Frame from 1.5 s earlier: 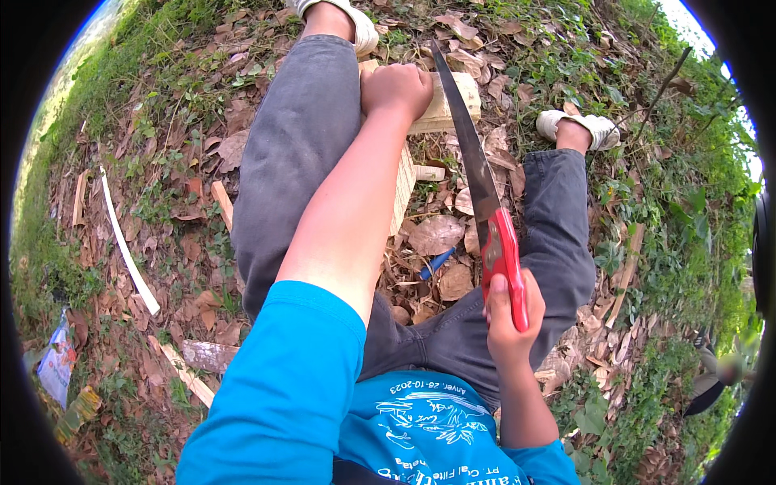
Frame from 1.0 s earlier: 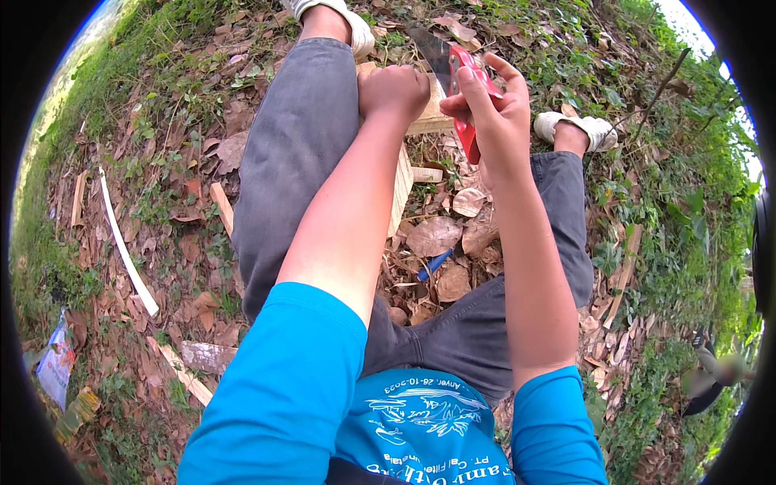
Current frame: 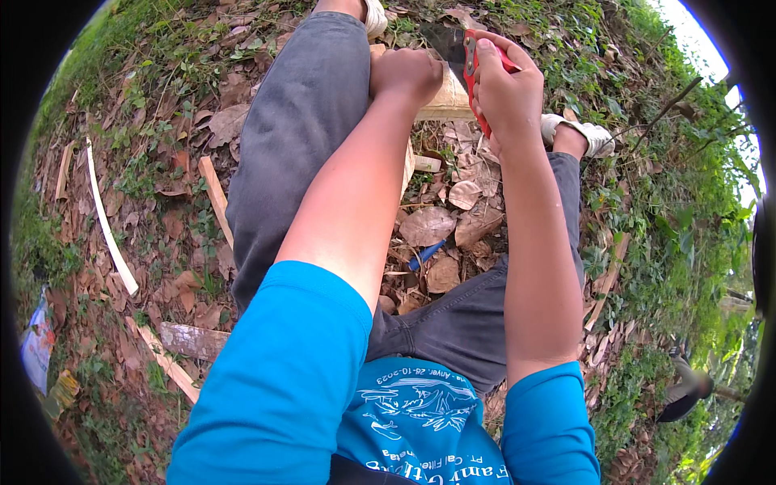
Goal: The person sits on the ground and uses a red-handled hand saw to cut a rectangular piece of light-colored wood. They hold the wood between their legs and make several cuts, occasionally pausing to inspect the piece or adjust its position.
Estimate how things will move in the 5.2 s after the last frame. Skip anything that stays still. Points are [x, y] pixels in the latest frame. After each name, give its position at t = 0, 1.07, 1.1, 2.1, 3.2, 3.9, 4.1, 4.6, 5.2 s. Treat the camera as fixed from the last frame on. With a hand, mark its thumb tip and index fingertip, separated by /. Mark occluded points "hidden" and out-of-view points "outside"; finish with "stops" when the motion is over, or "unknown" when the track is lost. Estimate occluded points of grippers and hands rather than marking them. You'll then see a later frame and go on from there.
red-handled hand saw: [468, 58] [480, 114] [490, 136] [515, 209] [542, 187] [459, 42] [459, 41] [517, 184] [468, 74]
light-colored wooden board assembly: [439, 104] [433, 102] [433, 103] [435, 103] [433, 96] [421, 99] [423, 98] [429, 98] [433, 118]
right hand: [482, 47]/[474, 44] [504, 137]/[495, 125] [515, 163]/[506, 148] [546, 277]/[539, 254] [602, 253]/[585, 228] [465, 47]/[459, 41] [464, 51]/[458, 46] [543, 247]/[533, 233] [476, 87]/[469, 79]

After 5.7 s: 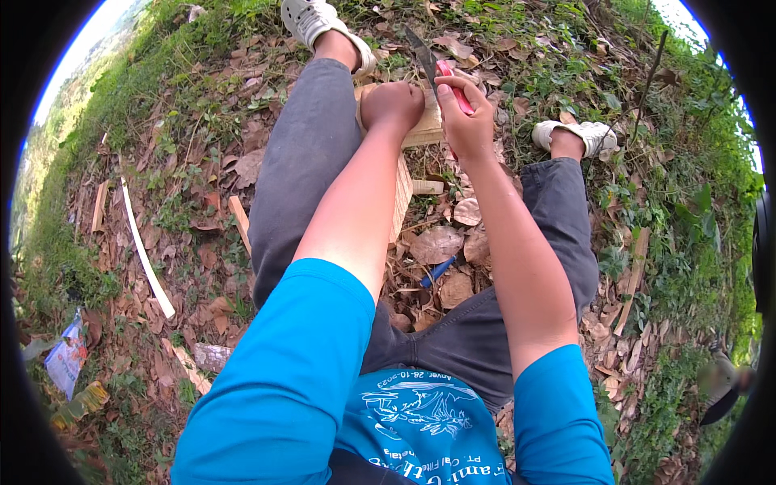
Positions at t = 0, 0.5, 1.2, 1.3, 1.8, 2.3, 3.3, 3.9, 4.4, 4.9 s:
red-handled hand saw: [435, 70] [432, 69] [472, 182] [465, 162] [465, 144] [456, 181] [435, 78] [442, 147] [471, 213] [443, 102]
left hand: [415, 87]/[403, 97] [409, 88]/[399, 96] [414, 85]/[408, 96] [417, 86]/[411, 97] [406, 76]/[397, 86] [401, 81]/[387, 88] [408, 77]/[401, 86] [397, 81]/[390, 89] [400, 76]/[389, 87] [400, 74]/[390, 84]
right hand: [440, 86]/[435, 82] [433, 91]/[428, 85] [494, 243]/[486, 230] [490, 215]/[482, 205] [477, 190]/[471, 181] [459, 246]/[458, 236] [438, 99]/[435, 93] [444, 201]/[442, 196] [468, 270]/[470, 265] [449, 128]/[446, 124]

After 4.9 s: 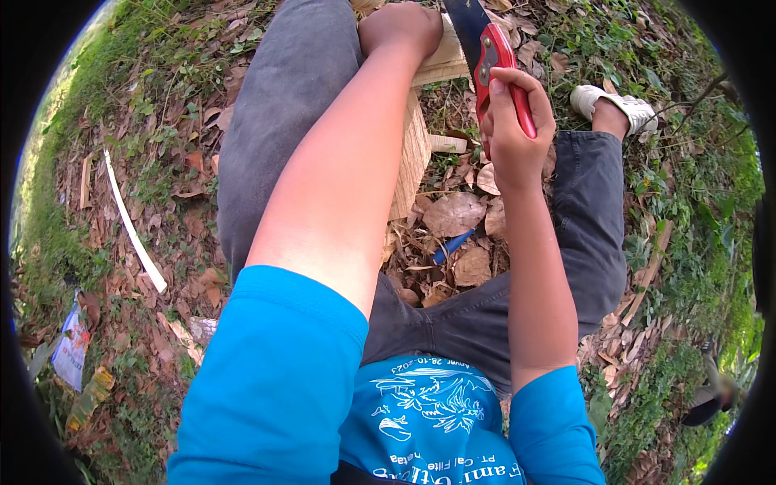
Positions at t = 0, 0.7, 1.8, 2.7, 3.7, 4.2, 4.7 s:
red-handled hand saw: [485, 46] [476, 20] [513, 185] [519, 209] [468, 104] [494, 196] [475, 41]
right hand: [489, 80]/[486, 74] [474, 51]/[471, 43] [516, 265]/[520, 264] [518, 295]/[522, 298] [448, 173]/[450, 167] [481, 283]/[484, 282] [476, 84]/[476, 81]

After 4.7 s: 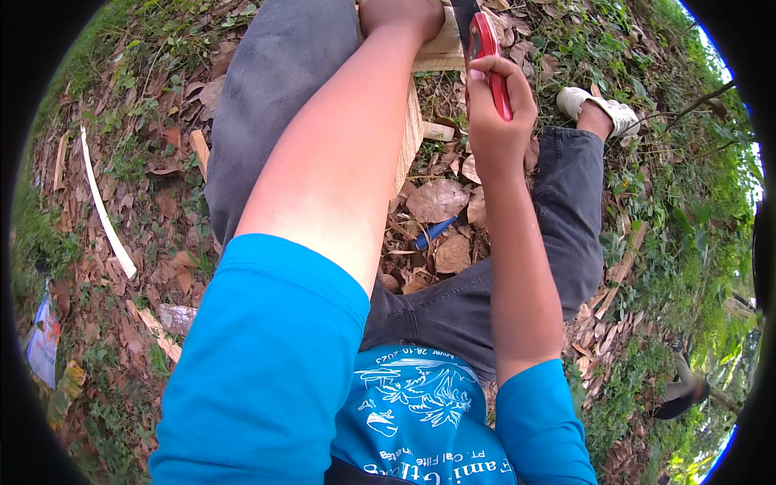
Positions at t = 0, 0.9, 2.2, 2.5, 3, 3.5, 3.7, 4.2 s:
red-handled hand saw: [477, 32] [458, 9] [521, 174] [487, 47] [478, 41] [479, 43] [462, 14] [506, 187]
light-colored wooden board assembly: [436, 56] [440, 57] [433, 51] [441, 63] [437, 62] [434, 52] [441, 55] [414, 50]
left hand: [425, 1]/[413, 11] [424, 4]/[416, 14] outside/[404, 6] [427, 9]/[417, 19] [428, 5]/[417, 14] outside/[401, 8] [420, 6]/[414, 17] outside/[383, 3]
right hand: [472, 73]/[472, 70] outside [537, 257]/[542, 253] [505, 70]/[504, 62] [487, 68]/[486, 58] [495, 61]/[492, 52] outside [499, 264]/[504, 264]

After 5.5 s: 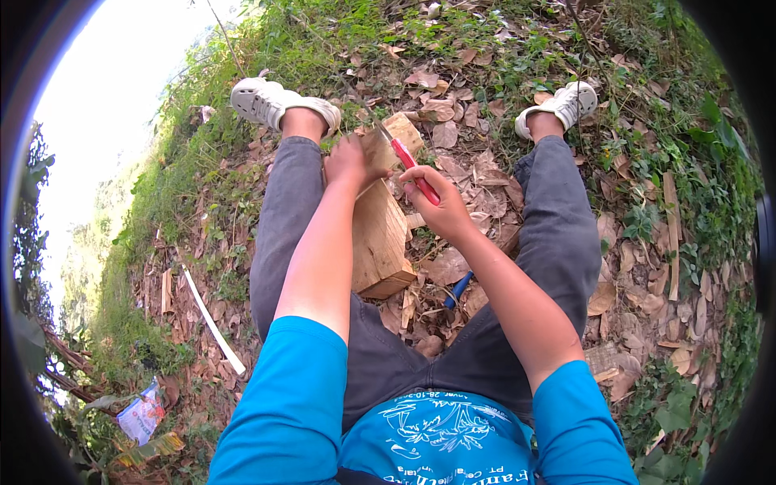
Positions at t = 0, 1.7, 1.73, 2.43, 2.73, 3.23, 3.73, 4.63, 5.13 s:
red-handled hand saw: [393, 142] [381, 160] [385, 166] [360, 132] [373, 151] [422, 222] [366, 141] [371, 140] [404, 198]
light-colored wooden board assembly: [378, 162] [394, 158] [394, 157] [392, 153] [396, 153] stops
left hand: [387, 177]/[352, 140] [395, 170]/[364, 141] [393, 170]/[362, 141] [393, 164]/[359, 136] [399, 163]/[362, 139] [397, 166]/[358, 140] [388, 171]/[367, 139] [389, 167]/[366, 137] [383, 166]/[364, 139]
right hand: [406, 188]/[403, 182] [405, 200]/[395, 193] [413, 211]/[403, 204] [375, 136]/[369, 136] [389, 185]/[384, 181] [441, 257]/[435, 255] [385, 166]/[380, 162] [390, 159]/[385, 155] [430, 229]/[425, 227]

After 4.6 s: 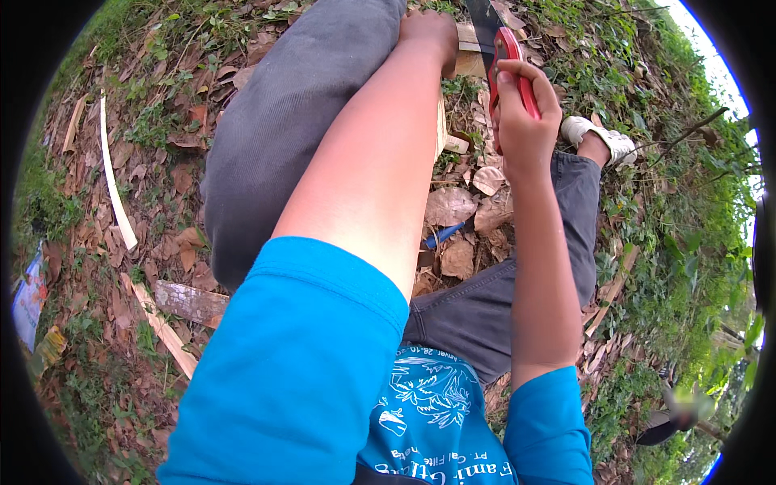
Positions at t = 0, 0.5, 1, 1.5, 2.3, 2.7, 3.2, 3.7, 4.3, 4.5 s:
red-handled hand saw: [500, 44] [512, 136] [504, 100] [506, 51] [497, 69] [500, 48] [489, 57] [494, 59] [519, 110] [532, 63]
light-colored wooden board assembly: [468, 61] [462, 64] [460, 57] [468, 54] [421, 63] [413, 59] [414, 54] [412, 49] [424, 51] [420, 40]
left hand: [441, 67]/[436, 22] [436, 61]/[433, 22] [437, 69]/[432, 30] [438, 66]/[435, 23] [425, 63]/[422, 14] [434, 63]/[421, 13] [433, 58]/[421, 6] outside outside/[412, 0] outside/[410, 0]
right hand: [502, 77]/[501, 70] [519, 189]/[518, 183] [507, 148]/[507, 142] [501, 94]/[498, 90] [481, 128]/[479, 120] [486, 98]/[482, 88] [472, 113]/[470, 102] [476, 111]/[474, 101] [509, 175]/[507, 168] [524, 115]/[519, 107]

